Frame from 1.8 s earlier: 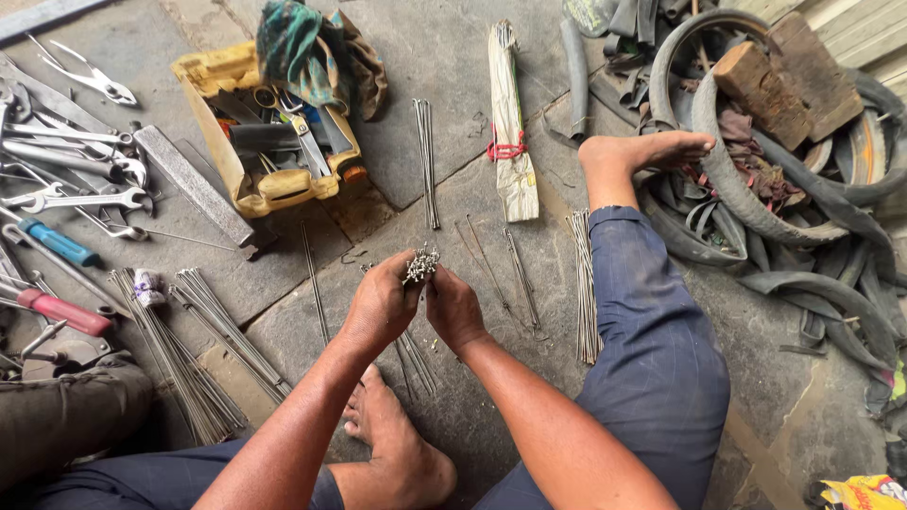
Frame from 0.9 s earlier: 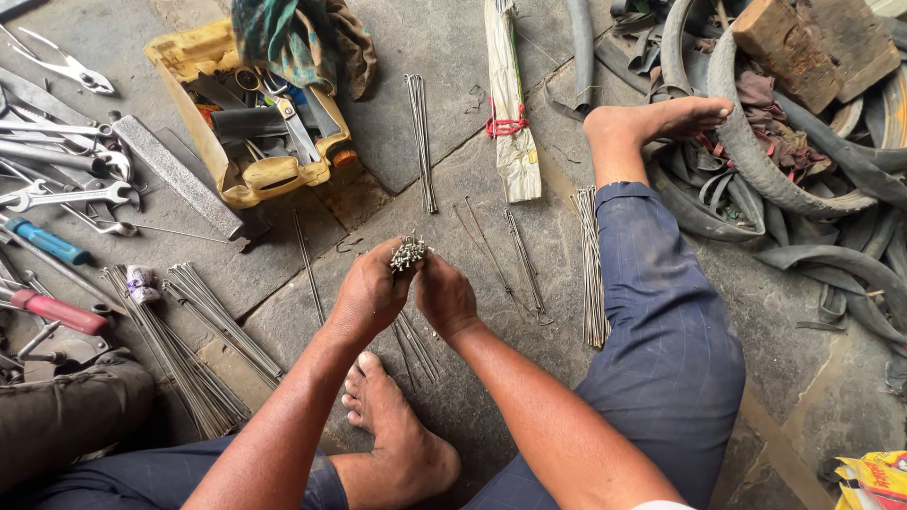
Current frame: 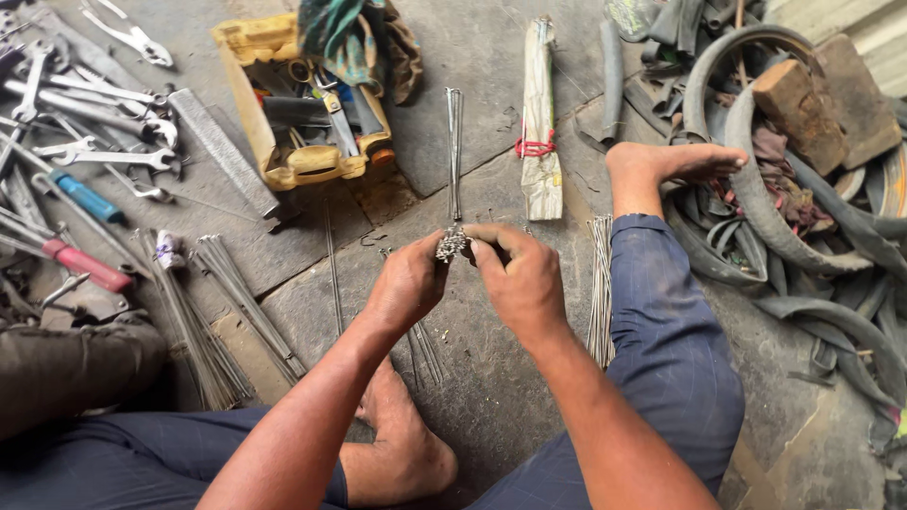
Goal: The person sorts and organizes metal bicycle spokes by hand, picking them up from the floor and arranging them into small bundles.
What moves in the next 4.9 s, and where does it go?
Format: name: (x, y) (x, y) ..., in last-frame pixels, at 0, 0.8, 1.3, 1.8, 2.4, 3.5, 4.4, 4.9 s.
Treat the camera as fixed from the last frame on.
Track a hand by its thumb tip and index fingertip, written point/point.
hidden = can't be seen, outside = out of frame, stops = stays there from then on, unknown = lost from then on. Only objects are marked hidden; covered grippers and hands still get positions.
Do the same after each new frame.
thick bundle of metal spokes: (449, 248) (449, 248) (453, 244) (456, 242) (426, 229) (440, 238) (453, 240) (406, 219)
left hand: (446, 258)/(449, 243) (448, 255)/(449, 240) (450, 253)/(450, 235) (452, 249)/(451, 238) (435, 241)/(431, 238) (437, 248)/(441, 240) (446, 251)/(448, 237) (418, 246)/(412, 239)
right hand: (476, 242)/(471, 227) (469, 248)/(460, 232) (476, 245)/(478, 237) (476, 234)/(480, 224) (469, 246)/(464, 240) (450, 253)/(448, 244) (454, 222)/(465, 219) (644, 147)/(637, 147)

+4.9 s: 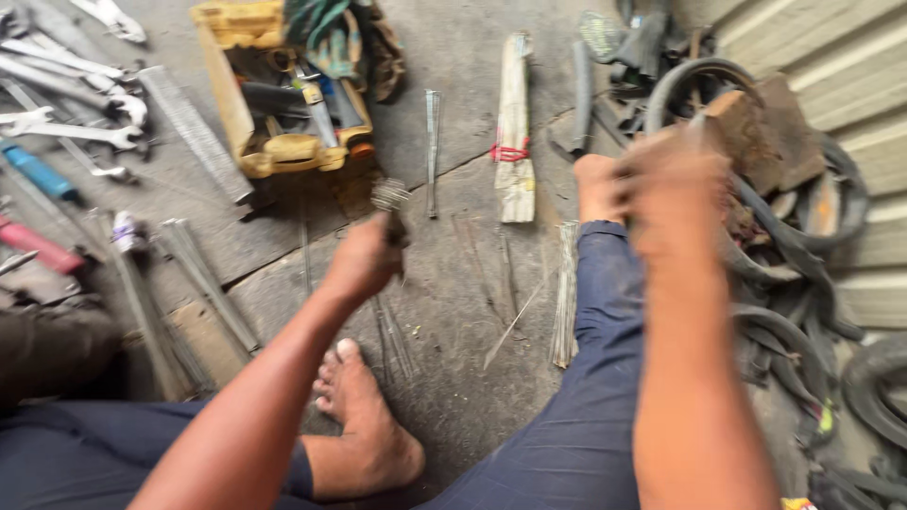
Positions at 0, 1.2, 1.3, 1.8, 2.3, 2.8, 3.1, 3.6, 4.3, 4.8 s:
thick bundle of metal spokes: (393, 215) (346, 295) (334, 302) (342, 331) (327, 311) (350, 294) (348, 288) (351, 293) stops
single metal spoke: (595, 234) (440, 290) stops
left hand: (404, 242)/(398, 235) (360, 312)/(352, 308) (351, 305)/(348, 291) (338, 324)/(346, 298) (328, 286)/(328, 287) (358, 309)/(361, 290) (364, 305)/(357, 286) (354, 301)/(355, 290) stops
right hand: (618, 158)/(612, 159) (349, 338)/(357, 318) (345, 313)/(336, 290) (334, 320)/(329, 311) (342, 362)/(355, 358) (365, 280)/(358, 245) (374, 278)/(366, 261) (379, 281)/(366, 265) (366, 282)/(365, 278) (364, 293)/(359, 281)

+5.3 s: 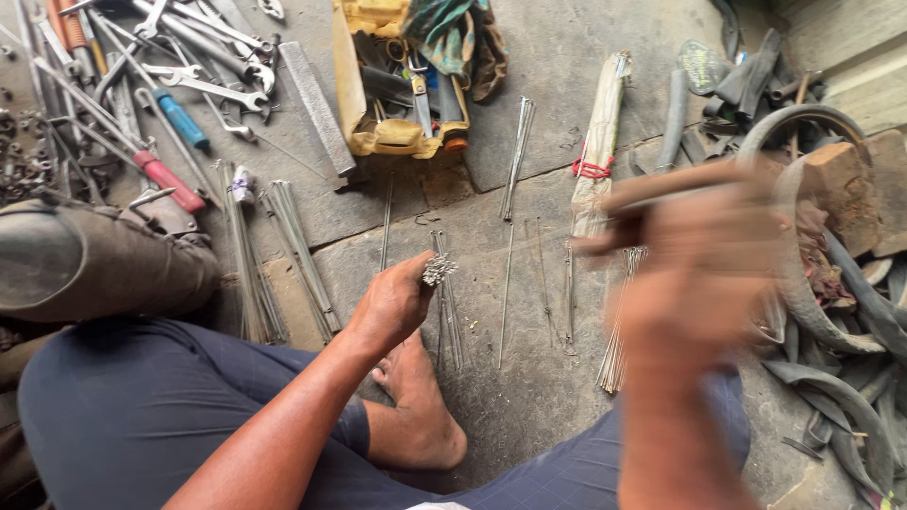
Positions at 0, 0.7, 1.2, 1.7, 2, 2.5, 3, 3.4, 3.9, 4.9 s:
thick bundle of metal spokes: (437, 272) (404, 264) (406, 263) (413, 265) (412, 266) (415, 263) (412, 262) (417, 267) (442, 282) (396, 279)
single metal spoke: (506, 295) (506, 295) (512, 292) (553, 245) (557, 249) (551, 253) (516, 310) (517, 302) (503, 310) (503, 310)
single metal spoke: hidden (518, 299) (509, 304) (548, 250) (553, 252) (545, 254) (508, 311) (516, 303) (505, 309) (505, 309)
left hand: (431, 282)/(431, 268) (424, 270)/(427, 266) (425, 271)/(426, 270) (428, 271)/(423, 270) (427, 272)/(421, 273) (430, 272)/(425, 270) (432, 273)/(432, 271) (428, 275)/(425, 275) (430, 288)/(439, 259) (414, 280)/(409, 296)
right hand: (663, 205)/(683, 184) (534, 233)/(533, 234) (500, 284)/(513, 288) (545, 245)/(549, 238) (550, 254)/(550, 243) (543, 250)/(542, 247) (508, 304)/(499, 304) (517, 294)/(512, 294) (472, 267)/(462, 258) (412, 335)/(418, 305)

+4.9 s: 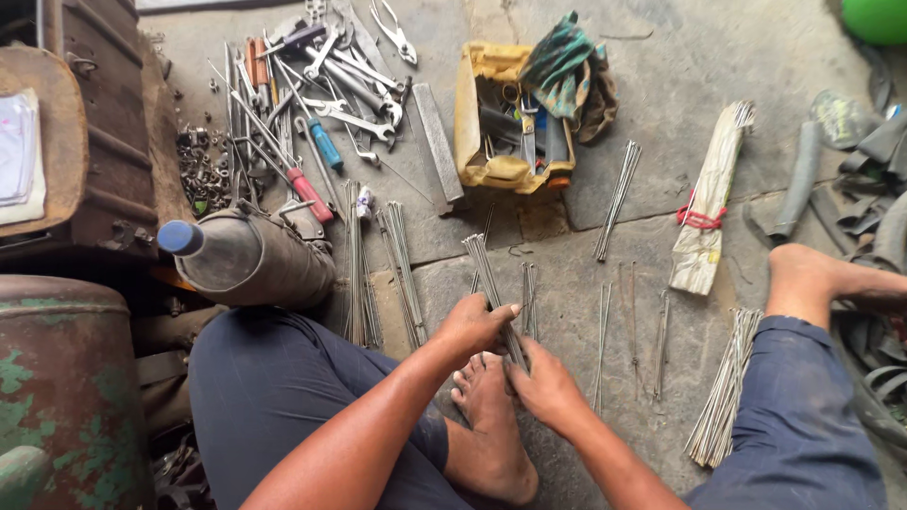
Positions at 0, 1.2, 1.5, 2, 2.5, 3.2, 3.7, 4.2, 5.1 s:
thick bundle of metal spokes: (497, 305) (448, 252) (446, 251) (442, 252) (443, 249) (441, 248) (440, 251) (444, 247) (442, 255)
left hand: (515, 308)/(507, 324) (370, 276)/(354, 277) (372, 272)/(369, 278) (370, 264)/(371, 266) (355, 274)/(349, 270) (366, 269)/(350, 266) (367, 266)/(348, 267) (360, 263)/(351, 263) (421, 270)/(409, 247)
right hand: (506, 362)/(514, 334) (447, 295)/(464, 263) (446, 297)/(461, 263) (444, 297)/(461, 263) (446, 296)/(461, 264) (444, 296)/(460, 263) (442, 296)/(457, 262) (449, 293)/(463, 271) (538, 313)/(541, 300)

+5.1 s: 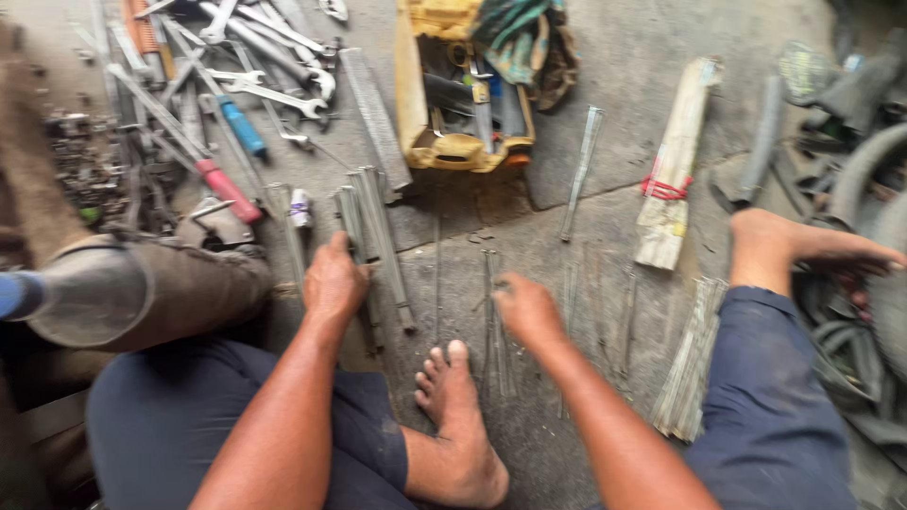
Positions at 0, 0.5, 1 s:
small bunch of metal spokes: (496, 323) (496, 323) (519, 314)
left hand: (364, 265)/(348, 240) (412, 282)/(404, 245) (410, 279)/(398, 263)
right hand: (498, 298)/(501, 284) (487, 337)/(514, 332) (512, 323)/(525, 321)

